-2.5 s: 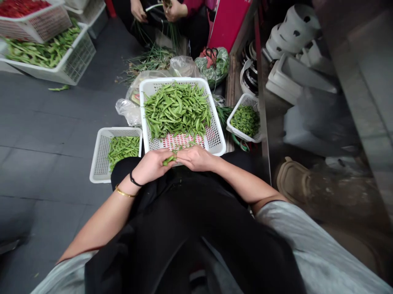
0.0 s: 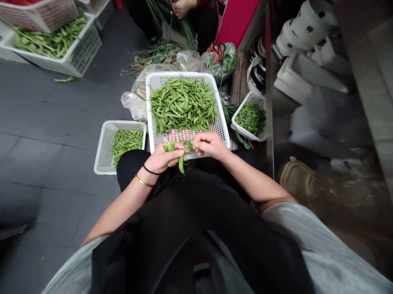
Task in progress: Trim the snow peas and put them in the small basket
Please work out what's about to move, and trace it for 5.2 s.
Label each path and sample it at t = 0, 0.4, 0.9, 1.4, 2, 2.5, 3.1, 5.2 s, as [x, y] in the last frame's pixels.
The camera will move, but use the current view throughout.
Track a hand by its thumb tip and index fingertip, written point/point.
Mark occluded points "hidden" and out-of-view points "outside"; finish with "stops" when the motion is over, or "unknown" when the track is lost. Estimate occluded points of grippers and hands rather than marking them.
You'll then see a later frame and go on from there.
handful of snow peas: [170, 149] [164, 146] [168, 150] [137, 139] [152, 142] [155, 143] [165, 141] [158, 146]
snow pea pod: [181, 163] [176, 155] [177, 159] [161, 139] [170, 151] hidden hidden hidden
left hand: [183, 152]/[184, 151] [179, 147]/[180, 146] [183, 152]/[182, 152] [153, 132]/[153, 134] [166, 141]/[164, 144] [170, 140]/[165, 142] [183, 142]/[178, 142] [170, 143]/[170, 141]
right hand: [195, 146]/[195, 150] [194, 142]/[193, 134] [184, 142]/[185, 147] [202, 132]/[202, 135] [196, 123]/[198, 132] unknown

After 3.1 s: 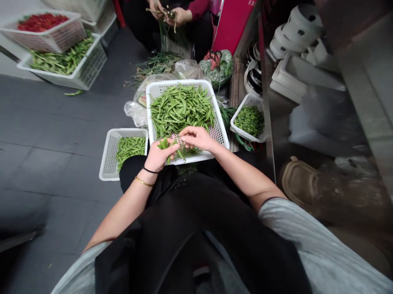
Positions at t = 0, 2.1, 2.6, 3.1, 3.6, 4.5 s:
handful of snow peas: [164, 145] [157, 150] [170, 138] [166, 135] [167, 143] [170, 157]
snow pea pod: hidden hidden [184, 136] [181, 145] [183, 149] hidden
left hand: [181, 145]/[177, 146] [169, 147]/[168, 145] [183, 138]/[180, 136] [181, 137]/[177, 137] [179, 140]/[176, 143] [181, 168]/[178, 163]

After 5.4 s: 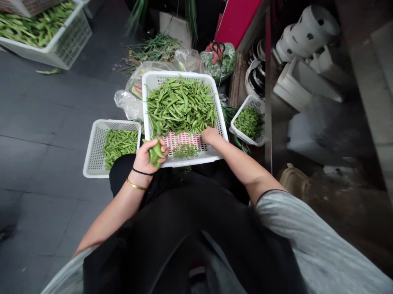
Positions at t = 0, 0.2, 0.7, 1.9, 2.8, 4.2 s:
handful of snow peas: [156, 153] [156, 156] [161, 154] [168, 158] [165, 152] hidden
snow pea pod: hidden hidden [181, 147] [183, 171] [180, 150] hidden
left hand: [159, 138]/[161, 145] [168, 149]/[163, 153] [178, 149]/[177, 147] [185, 160]/[183, 138] [183, 157]/[178, 149] [141, 144]/[140, 139]
right hand: [203, 138]/[203, 137] [202, 142]/[203, 140] [200, 165]/[183, 164] [185, 155]/[188, 160] [183, 141]/[184, 149] unknown

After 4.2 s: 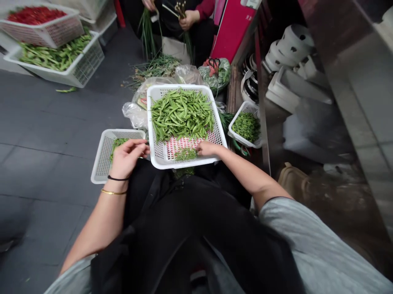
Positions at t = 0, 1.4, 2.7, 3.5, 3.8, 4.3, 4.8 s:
handful of snow peas: hidden [185, 156] [180, 166] [166, 148] [176, 152] [188, 157] [176, 173]
left hand: [146, 146]/[145, 143] [186, 150]/[184, 153] [185, 160]/[184, 160] [166, 147]/[167, 144] [162, 148]/[162, 148] [190, 152]/[188, 157] [185, 169]/[186, 166]

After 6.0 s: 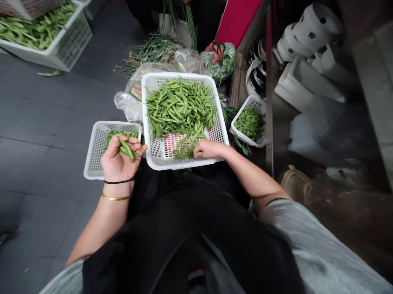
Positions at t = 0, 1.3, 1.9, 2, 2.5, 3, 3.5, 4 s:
handful of snow peas: [126, 149] [173, 154] [177, 174] [175, 166] [177, 182] [178, 185] [124, 156] [156, 157]
snow pea pod: hidden [185, 153] [180, 182] [183, 172] [177, 190] hidden hidden hidden
left hand: [121, 133]/[129, 140] [183, 153]/[183, 156] [185, 171]/[185, 170] [183, 163]/[180, 165] [184, 179]/[188, 176] [189, 190]/[186, 192] [122, 139]/[130, 145] [171, 154]/[172, 154]
right hand: [193, 156]/[195, 158] [190, 154]/[193, 154] [206, 159]/[209, 160] [196, 170]/[202, 166] [214, 151]/[215, 158] [187, 183]/[190, 187] [189, 164]/[188, 161] [194, 138]/[193, 139]

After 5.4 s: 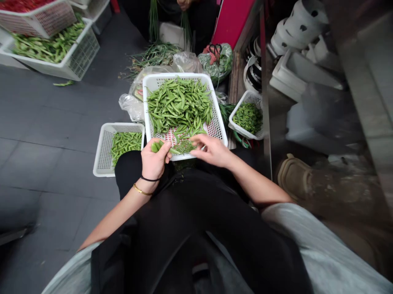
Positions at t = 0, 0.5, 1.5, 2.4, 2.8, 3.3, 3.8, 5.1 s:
handful of snow peas: [158, 147] [176, 163] [159, 141] [166, 154] [163, 151] [160, 149] [149, 151] [166, 162]
left hand: [171, 142]/[166, 146] [187, 168]/[180, 172] [173, 140]/[172, 138] [176, 148]/[173, 149] [178, 153]/[175, 150] [162, 137]/[163, 143] [161, 144]/[159, 144] [180, 157]/[182, 157]
right hand: [191, 151]/[192, 148] [184, 159]/[187, 164] [188, 141]/[190, 142] [194, 148]/[197, 155] [184, 154]/[187, 157] [187, 145]/[185, 150] [200, 137]/[199, 139] [195, 138]/[195, 142]

